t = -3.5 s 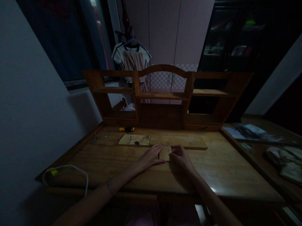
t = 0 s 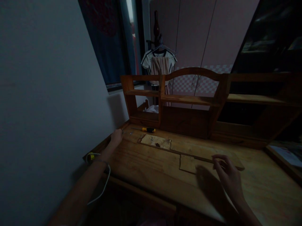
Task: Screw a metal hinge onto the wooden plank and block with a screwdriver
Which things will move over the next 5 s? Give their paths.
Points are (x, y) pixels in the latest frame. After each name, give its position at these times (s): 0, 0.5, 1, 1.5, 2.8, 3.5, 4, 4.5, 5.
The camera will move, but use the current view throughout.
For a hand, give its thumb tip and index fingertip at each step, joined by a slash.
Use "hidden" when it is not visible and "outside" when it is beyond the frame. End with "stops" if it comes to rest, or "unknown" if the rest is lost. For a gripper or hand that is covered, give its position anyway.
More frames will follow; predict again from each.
small metal hinge: hidden (167, 127) (191, 144) (192, 148) (191, 148) (190, 144) (192, 145) (191, 146) (191, 148)
left hand: (124, 133)/(124, 134) (164, 128)/(164, 126) (187, 146)/(187, 145) (187, 149)/(191, 148) (188, 148)/(190, 150) (189, 148)/(187, 147) (189, 148)/(189, 146) stops
right hand: (215, 160)/(214, 158) (205, 144)/(204, 143) (193, 150)/(190, 150) (194, 152)/(189, 149) (192, 153)/(190, 148) (193, 151)/(191, 150) (194, 147)/(192, 150) (193, 150)/(190, 149) (193, 151)/(190, 150)

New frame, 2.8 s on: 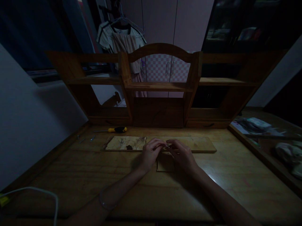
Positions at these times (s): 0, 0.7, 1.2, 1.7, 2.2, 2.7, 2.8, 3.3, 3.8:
right hand: (169, 148)/(167, 144) (170, 147)/(168, 145) (171, 142)/(169, 145) (170, 145)/(167, 145) stops

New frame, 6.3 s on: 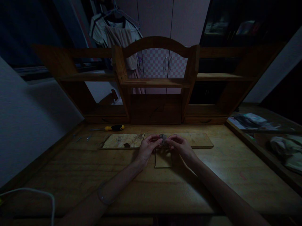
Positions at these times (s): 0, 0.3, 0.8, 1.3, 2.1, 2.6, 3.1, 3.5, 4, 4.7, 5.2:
small metal hinge: (163, 139) (164, 140) (165, 139) (165, 140) (164, 141) (166, 146) (162, 148) (161, 147) stops
left hand: (162, 140)/(161, 137) (164, 142)/(162, 139) (165, 142)/(162, 140) (164, 142)/(162, 139) (165, 143)/(161, 134) (156, 136)/(155, 133) (160, 141)/(160, 138) (159, 142)/(160, 139) (159, 142)/(159, 139) (156, 139)/(159, 138) (158, 142)/(159, 139)
right hand: (168, 140)/(168, 141) (165, 145)/(166, 144) (164, 145)/(168, 144) (165, 145)/(168, 142) (168, 140)/(166, 140) (167, 141)/(167, 139) (163, 144)/(161, 139) (164, 142)/(164, 140) (168, 141)/(167, 141) (166, 148)/(159, 146) (166, 148)/(159, 145)

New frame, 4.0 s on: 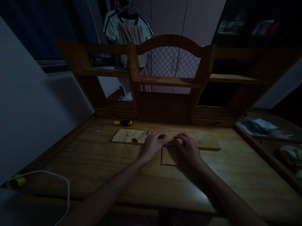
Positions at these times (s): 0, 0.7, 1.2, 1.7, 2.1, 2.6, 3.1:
left hand: (166, 141)/(166, 137) (163, 137)/(166, 136) (165, 140)/(165, 137) (165, 140)/(165, 137) (128, 118)/(129, 117) (101, 129)/(98, 130) (102, 122)/(99, 120)
right hand: (175, 140)/(173, 139) (172, 147)/(166, 144) stops

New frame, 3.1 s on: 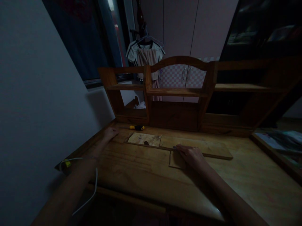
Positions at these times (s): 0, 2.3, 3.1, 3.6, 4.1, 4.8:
yellow and black screwdriver: (134, 127) (129, 114) (166, 112) (169, 118) (171, 117) (170, 119)
right hand: (180, 151)/(176, 148) (138, 120)/(138, 117) (181, 114)/(185, 106) (175, 118)/(180, 114) (177, 117)/(182, 112) (174, 120)/(176, 114)

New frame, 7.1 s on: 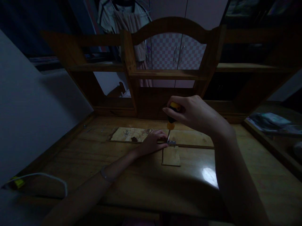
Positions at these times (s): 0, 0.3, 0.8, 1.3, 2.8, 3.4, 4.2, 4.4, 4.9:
yellow and black screwdriver: (171, 123) (171, 123) (171, 122) (171, 121) (171, 115) stops
left hand: (168, 146)/(168, 142) (168, 145)/(169, 141) (164, 147)/(165, 134) (161, 146)/(164, 132) (161, 143)/(165, 133) (161, 147)/(164, 133) (161, 143)/(164, 140) stops
right hand: (167, 110)/(170, 112) (170, 111)/(167, 108) (167, 110)/(170, 108) (168, 107)/(169, 105) (170, 103)/(169, 97) (169, 103)/(169, 96) (171, 103)/(170, 93) (168, 103)/(170, 96) (171, 104)/(168, 94)

